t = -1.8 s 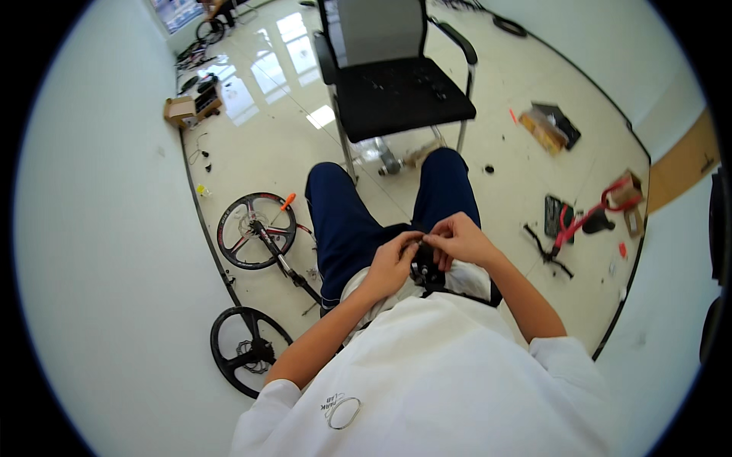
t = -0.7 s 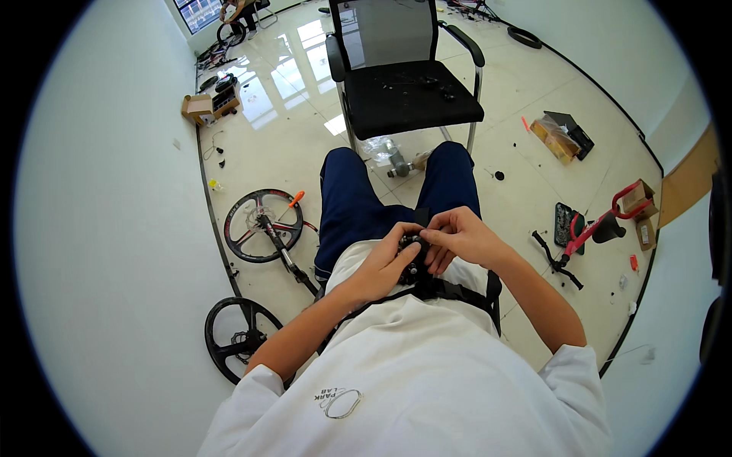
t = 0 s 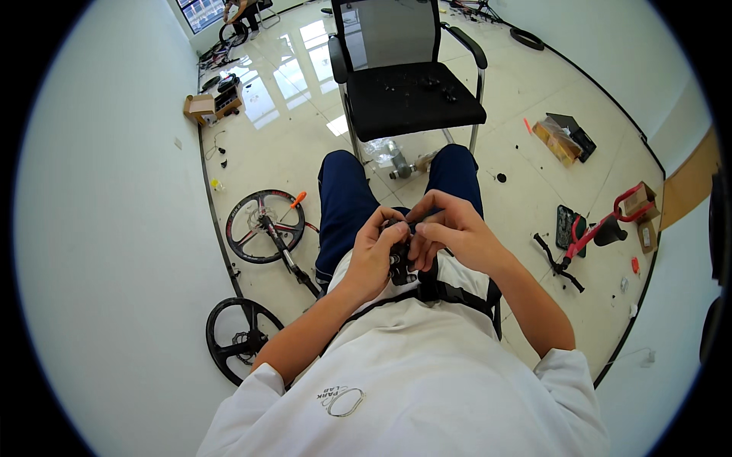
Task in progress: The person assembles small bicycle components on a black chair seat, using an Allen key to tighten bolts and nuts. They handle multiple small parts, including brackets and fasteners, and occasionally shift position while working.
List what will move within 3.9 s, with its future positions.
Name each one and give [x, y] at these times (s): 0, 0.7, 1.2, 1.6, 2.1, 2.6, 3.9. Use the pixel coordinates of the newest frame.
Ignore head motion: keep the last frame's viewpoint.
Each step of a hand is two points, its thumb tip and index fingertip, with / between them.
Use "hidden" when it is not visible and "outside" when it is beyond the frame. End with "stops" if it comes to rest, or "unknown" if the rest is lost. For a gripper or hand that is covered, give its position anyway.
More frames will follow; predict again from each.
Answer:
black bicycle brake caliper: [398, 251] [402, 248] [393, 243] [382, 228] [382, 258] [396, 247] [412, 306]
L-shaped Allen key: [426, 216] [433, 198] [424, 244] [417, 229] [434, 221] [452, 190] [428, 293]
left hand: [400, 225]/[402, 222] [418, 241]/[413, 234] [403, 223]/[403, 211] [388, 206]/[387, 195] [393, 252]/[393, 234] [414, 248]/[411, 236] [398, 318]/[409, 275]
right hand: [423, 226]/[415, 226] [429, 162]/[427, 177] [425, 279]/[420, 252] [419, 282]/[418, 255] [441, 207]/[429, 201] [456, 180]/[444, 167] [431, 293]/[444, 301]

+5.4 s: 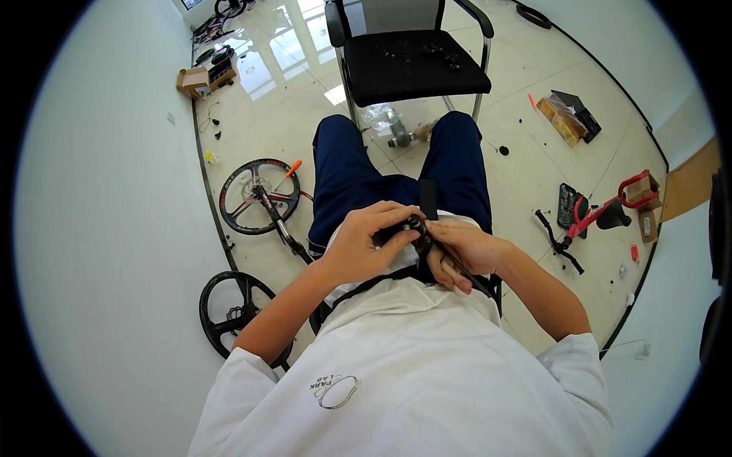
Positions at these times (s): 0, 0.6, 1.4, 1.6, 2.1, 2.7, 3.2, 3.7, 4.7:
black bicycle brake caliper: [406, 232] [409, 230] [407, 229] [404, 213] [424, 207] [417, 221] [415, 234] [407, 217] [562, 149]
L-shaped Allen key: [455, 263] [457, 267] [459, 256] [455, 233] [463, 251] [483, 169] [453, 190] [456, 196] [539, 178]
left hand: [411, 235]/[420, 218] [424, 237]/[425, 222] [428, 239]/[421, 229] [434, 226]/[425, 215] [463, 220]/[450, 210] [418, 206]/[440, 186] [447, 262]/[443, 217] [443, 237]/[434, 216] [546, 147]/[577, 104]
right hand: [433, 216]/[421, 250] [447, 249]/[421, 247] [448, 236]/[431, 241] [463, 217]/[422, 233] [456, 243]/[474, 220] [472, 201]/[464, 208] [466, 200]/[454, 222] [452, 217]/[468, 202] [580, 172]/[527, 153]

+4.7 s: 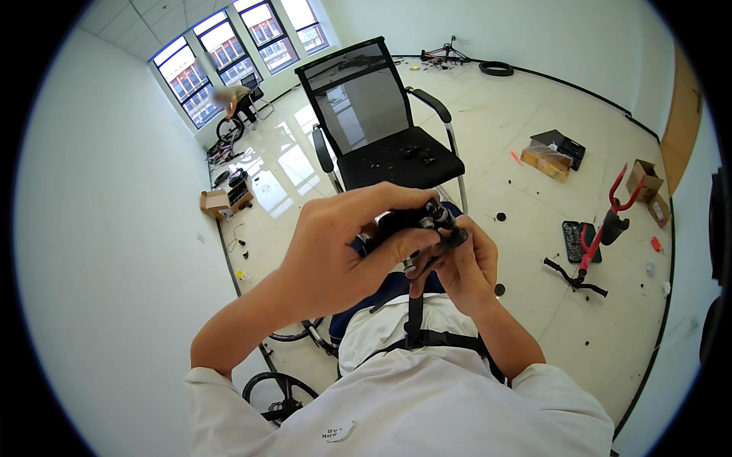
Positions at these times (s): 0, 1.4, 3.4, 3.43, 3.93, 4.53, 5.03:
black bicycle brake caliper: [426, 232] [384, 242] [372, 210] [372, 210] [357, 220] [367, 247] [373, 247]
L-shaped Allen key: [440, 251] [464, 257] [396, 246] [396, 247] [377, 256] [403, 232] [410, 235]
left hand: [414, 236]/[428, 197] [387, 244]/[398, 227] [367, 203]/[372, 187] [368, 205]/[372, 188] [346, 211]/[357, 193] [388, 250]/[367, 224] [408, 246]/[371, 231]
right hand: [471, 233]/[430, 237] [423, 237]/[403, 243] [400, 198]/[395, 192] [401, 199]/[395, 194] [402, 238]/[399, 216] [404, 241]/[397, 248] [408, 243]/[401, 233]

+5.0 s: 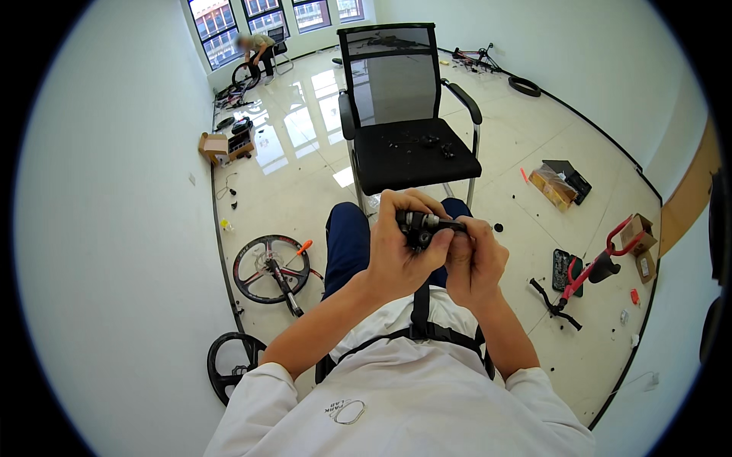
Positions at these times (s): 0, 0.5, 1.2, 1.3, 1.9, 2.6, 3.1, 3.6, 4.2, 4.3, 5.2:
black bicycle brake caliper: [417, 228] [429, 248] [426, 271] [423, 276] [413, 255] [425, 238] [446, 280] [434, 273] [431, 276] [435, 281] [424, 271]
L-shaped Allen key: [456, 226] [457, 240] [456, 271] [456, 281] [441, 241] [456, 229] [481, 281] [477, 267] [466, 273] [471, 284] [458, 273]
left hand: [454, 237]/[419, 211] [441, 225]/[429, 220] [410, 256]/[415, 244] [411, 272]/[412, 254] [437, 258]/[408, 232] [433, 253]/[418, 231] [449, 289]/[441, 261] [443, 276]/[436, 252] [474, 286]/[434, 257] [472, 296]/[439, 264] [457, 291]/[432, 255]
right hand: [451, 234]/[448, 222] [453, 250]/[453, 238] [446, 263]/[452, 258] [445, 273]/[450, 265] [439, 245]/[431, 250] [459, 232]/[447, 240] [474, 266]/[477, 266] [469, 262]/[468, 262] [450, 268]/[459, 267] [451, 272]/[465, 274] [442, 267]/[455, 265]

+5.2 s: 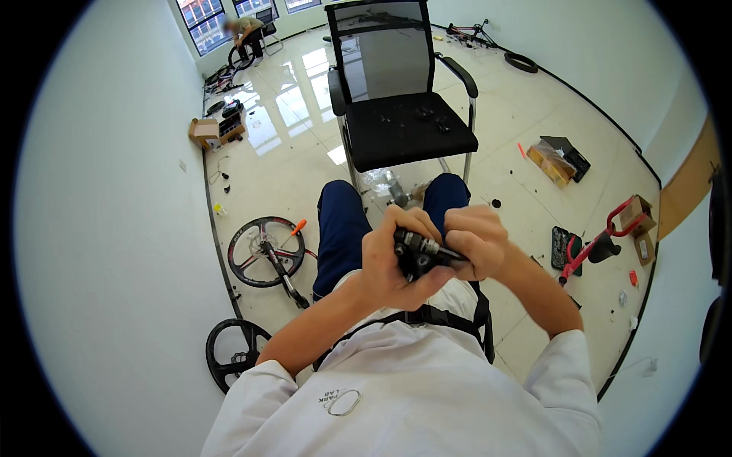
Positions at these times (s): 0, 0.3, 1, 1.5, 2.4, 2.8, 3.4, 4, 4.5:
black bicycle brake caliper: [416, 254] [407, 221] [391, 207] [390, 268] [379, 202] [411, 228] [355, 235] [372, 209] [383, 212]
L-shaped Allen key: [454, 255] [432, 209] [425, 250] [423, 213] [436, 225] [441, 230] [488, 237] [399, 234] [406, 234]
left hand: [453, 275]/[425, 236] [440, 234]/[407, 198] [421, 211]/[400, 200] [428, 234]/[415, 267] [385, 181]/[385, 198] [436, 236]/[411, 205] [347, 192]/[358, 200] [358, 161]/[365, 171] [379, 160]/[381, 169]
right hand: [436, 248]/[450, 246] [432, 212]/[427, 231] [446, 229]/[434, 262] [442, 252]/[442, 215] [397, 190]/[401, 200] [437, 226]/[453, 223] [475, 233]/[480, 240] [406, 230]/[411, 244] [410, 230]/[416, 236]

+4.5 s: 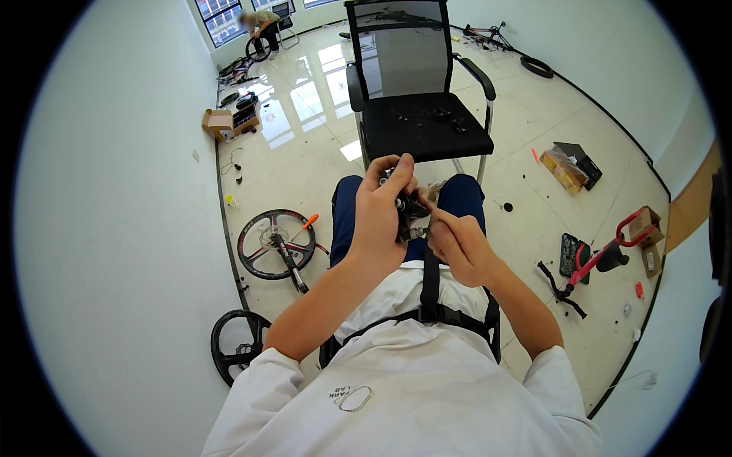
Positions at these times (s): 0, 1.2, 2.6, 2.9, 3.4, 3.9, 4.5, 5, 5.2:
black bicycle brake caliper: [404, 208] [420, 244] [393, 218] [384, 217] [408, 254] [401, 223] [406, 235] [404, 229] [393, 229]
L-shaped Allen key: [426, 232] hidden [411, 188] [439, 265] [417, 298] [428, 206] [421, 240] [416, 266] [418, 255]
left hand: [403, 156]/[404, 165] [419, 203]/[418, 211] [386, 181]/[385, 184] [374, 172]/[376, 176] [429, 213]/[419, 220] [421, 217]/[406, 215] [422, 208]/[416, 221] [419, 221]/[407, 218] [412, 218]/[399, 218]
right hand: [430, 228]/[435, 234] [440, 239]/[439, 263] [449, 231]/[419, 231] [448, 275]/[425, 293] [430, 302]/[441, 273] [424, 220]/[422, 244] [422, 188]/[421, 198] [411, 183]/[394, 201] [404, 190]/[389, 207]

